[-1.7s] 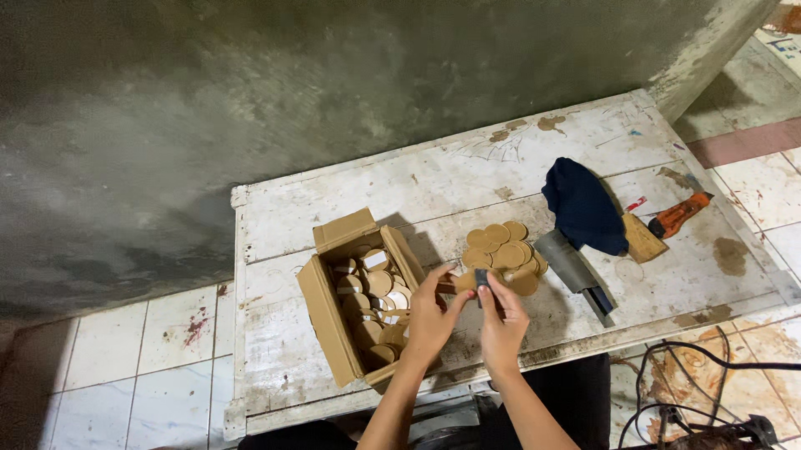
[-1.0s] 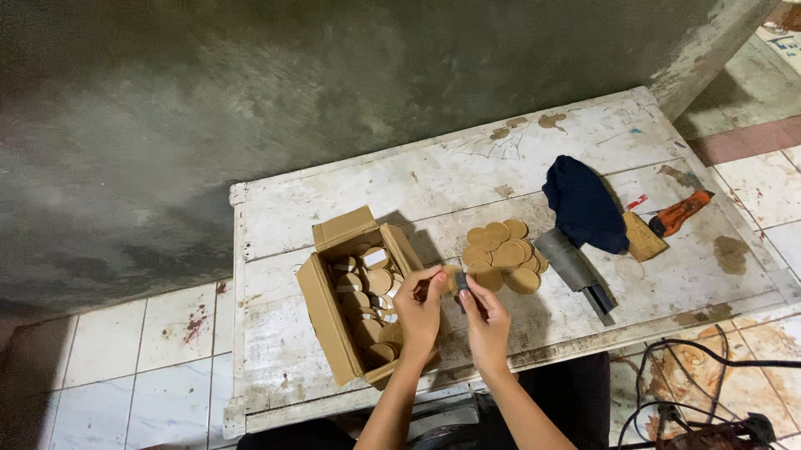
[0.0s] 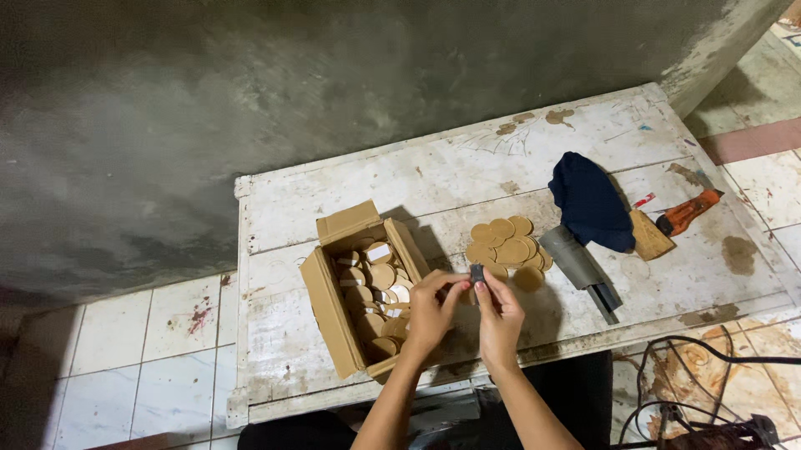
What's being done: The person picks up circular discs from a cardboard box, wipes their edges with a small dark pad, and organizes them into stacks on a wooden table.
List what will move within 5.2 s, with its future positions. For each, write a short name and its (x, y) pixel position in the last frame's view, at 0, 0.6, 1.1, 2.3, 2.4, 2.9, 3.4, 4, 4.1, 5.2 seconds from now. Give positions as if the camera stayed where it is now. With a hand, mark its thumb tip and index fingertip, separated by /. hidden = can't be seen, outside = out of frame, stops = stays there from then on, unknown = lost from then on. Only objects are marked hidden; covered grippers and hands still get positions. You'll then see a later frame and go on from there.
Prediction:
small dark sanding pad: (477, 274) (470, 280) (489, 275) (495, 275) (486, 274) (477, 276) (467, 279) (494, 275) (485, 277) (546, 271)
tan circular disc: (467, 286) (457, 276) (474, 284) (477, 279) (473, 277) (466, 287) (456, 270) (477, 278) (471, 279) (483, 256)
left hand: (467, 283)/(470, 277) (447, 271)/(448, 267) (482, 296)/(467, 271) (478, 292)/(466, 274) (464, 289)/(463, 273) (466, 281)/(468, 276) (441, 270)/(442, 263) (476, 290)/(464, 273) (466, 285)/(462, 273) (479, 255)/(475, 251)
right hand: (480, 287)/(484, 271) (470, 293)/(475, 278) (491, 289)/(498, 273) (495, 288)/(502, 274) (486, 289)/(494, 273) (480, 289)/(483, 273) (469, 294)/(473, 279) (492, 288)/(500, 273) (485, 290)/(492, 276) (544, 278)/(554, 270)

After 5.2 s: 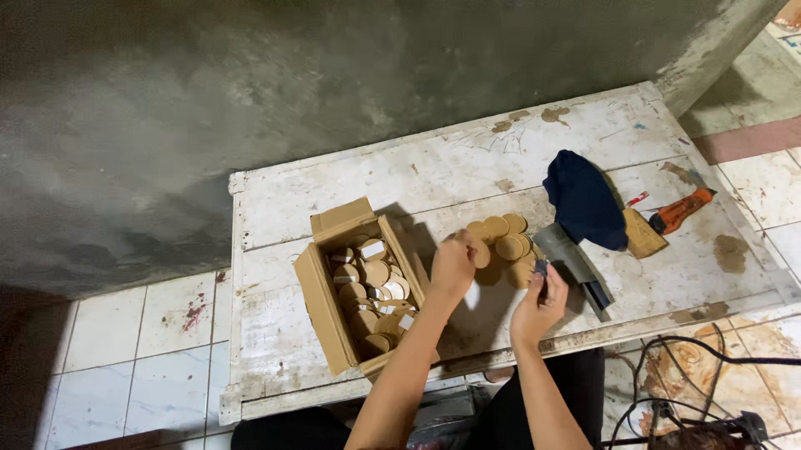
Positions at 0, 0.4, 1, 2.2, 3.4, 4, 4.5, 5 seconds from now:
small dark sanding pad: (541, 269) (540, 268) (538, 268) (476, 269) (476, 279) stops
tan circular disc: hidden hidden hidden (457, 266) (461, 279) (465, 280) (460, 271) (464, 279)
left hand: (474, 252)/(470, 248) (431, 234)/(428, 223) (382, 280)/(377, 256) (455, 282)/(454, 266) (458, 279)/(457, 265) (465, 284)/(467, 274) (459, 277)/(451, 263) (458, 278)/(464, 262)
right hand: (538, 276)/(549, 267) (538, 276)/(548, 267) (538, 275)/(547, 267) (479, 278)/(483, 261) (475, 280)/(481, 273) stops

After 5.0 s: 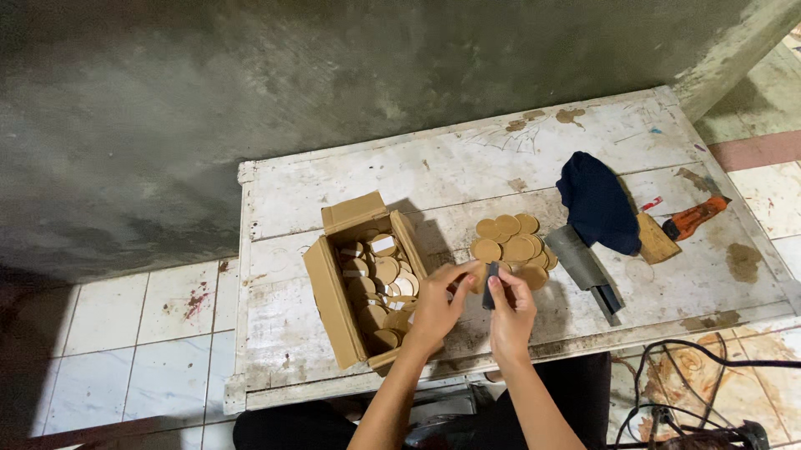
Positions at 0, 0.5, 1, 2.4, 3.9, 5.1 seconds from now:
small dark sanding pad: (491, 278) (480, 283) (468, 284) (475, 276) (480, 279) (495, 276)
tan circular disc: (478, 278) (473, 271) (458, 276) (464, 263) (469, 273) (480, 277)
left hand: (472, 276)/(478, 261) (460, 272)/(467, 260) (449, 266)/(454, 257) (462, 269)/(457, 255) (465, 274)/(464, 263) (482, 284)/(479, 267)
right hand: (489, 277)/(496, 268) (482, 280)/(487, 272) (465, 285)/(472, 276) (476, 277)/(480, 269) (480, 278)/(486, 270) (494, 279)/(505, 275)

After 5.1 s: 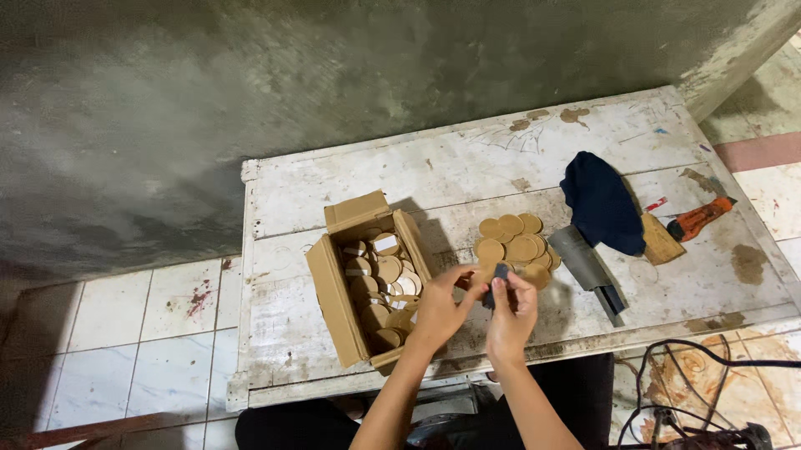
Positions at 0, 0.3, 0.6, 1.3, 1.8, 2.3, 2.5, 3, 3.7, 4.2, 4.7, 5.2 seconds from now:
small dark sanding pad: (498, 276) (476, 284) (490, 278) (481, 283) (535, 267) (538, 272) (538, 270) (533, 270) (496, 278) (488, 280) stops
tan circular disc: (483, 276) (468, 275) (477, 287) (471, 280) (478, 291) (495, 252) stops
tan circular disc: hidden hidden hidden hidden hidden hidden hidden hidden (468, 261) (474, 279) (478, 280) (482, 262)
left hand: (484, 283)/(482, 266) (466, 269)/(462, 260) (478, 279)/(479, 269) (467, 274)/(473, 267) (482, 277)/(484, 273) (494, 249)/(490, 254) (482, 234)/(486, 224) (380, 284)/(381, 255) (472, 265)/(464, 247) (478, 272)/(479, 265) (482, 273)/(476, 269) (473, 271)/(470, 260)
right hand: (497, 279)/(508, 275) (473, 284)/(481, 281) (491, 280)/(501, 276) (481, 288)/(488, 282) (534, 269)/(544, 264) (538, 274)/(550, 272) (539, 272)/(549, 269) (532, 272)/(544, 269) (504, 275)/(507, 270) (488, 277)/(493, 269) stops

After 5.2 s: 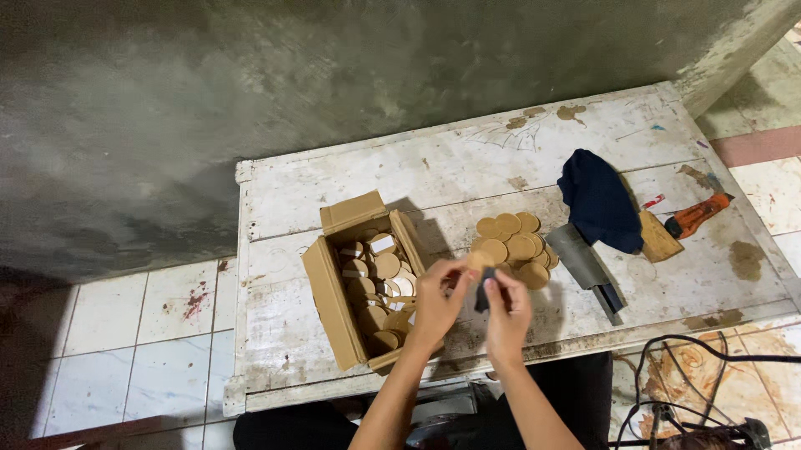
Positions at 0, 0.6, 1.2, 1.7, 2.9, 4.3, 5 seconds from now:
small dark sanding pad: (486, 284) (494, 280) (482, 281) (471, 273) (479, 268) (473, 273) (480, 272)
tan circular disc: (478, 264) (481, 282) (472, 274) (460, 264) (465, 272) (461, 275) (470, 262)
left hand: (470, 272)/(467, 261) (479, 278)/(483, 268) (461, 267)/(469, 256) (448, 258)/(451, 248) (460, 271)/(466, 256) (459, 264)/(462, 259) (466, 272)/(464, 251)
right hand: (487, 282)/(493, 274) (495, 277)/(500, 268) (478, 282)/(484, 273) (470, 269)/(476, 260) (479, 263)/(486, 257) (470, 270)/(477, 260) (475, 270)/(487, 261)

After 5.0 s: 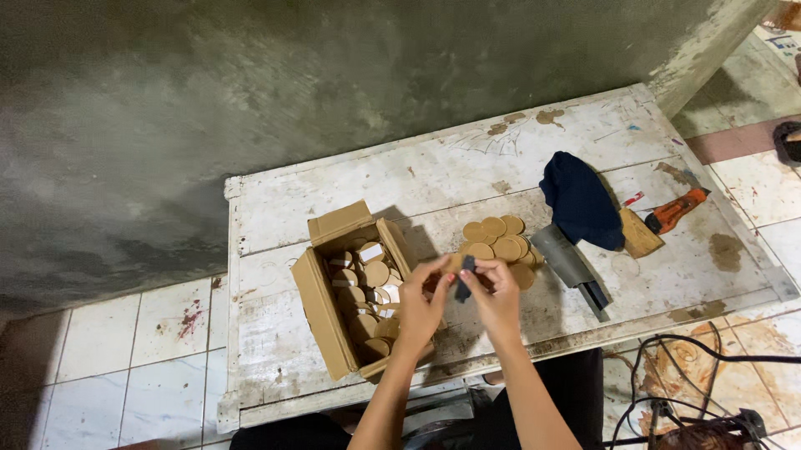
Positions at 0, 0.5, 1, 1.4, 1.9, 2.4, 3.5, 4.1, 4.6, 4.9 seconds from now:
small dark sanding pad: (466, 274) (455, 279) (475, 267) (467, 272) (443, 278) (476, 266) (444, 283) (449, 280) (474, 268) (447, 285)
tan circular disc: (454, 265) (441, 269) (458, 269) (454, 279) (433, 266) (459, 265) (434, 266) (436, 267) (456, 269) (435, 271)
left hand: (451, 275)/(448, 254) (433, 267)/(433, 256) (457, 278)/(451, 259) (451, 274)/(451, 264) (422, 264)/(420, 255) (457, 278)/(450, 254) (424, 265)/(423, 257) (428, 270)/(426, 259) (454, 276)/(443, 253) (422, 265)/(426, 256)
right hand: (460, 272)/(472, 263) (449, 279)/(459, 270) (474, 262)/(483, 256) (463, 270)/(472, 264) (440, 276)/(452, 268) (474, 263)/(485, 258) (438, 280)/(450, 272) (442, 276)/(454, 268) (472, 262)/(482, 259) (440, 283)/(452, 273)

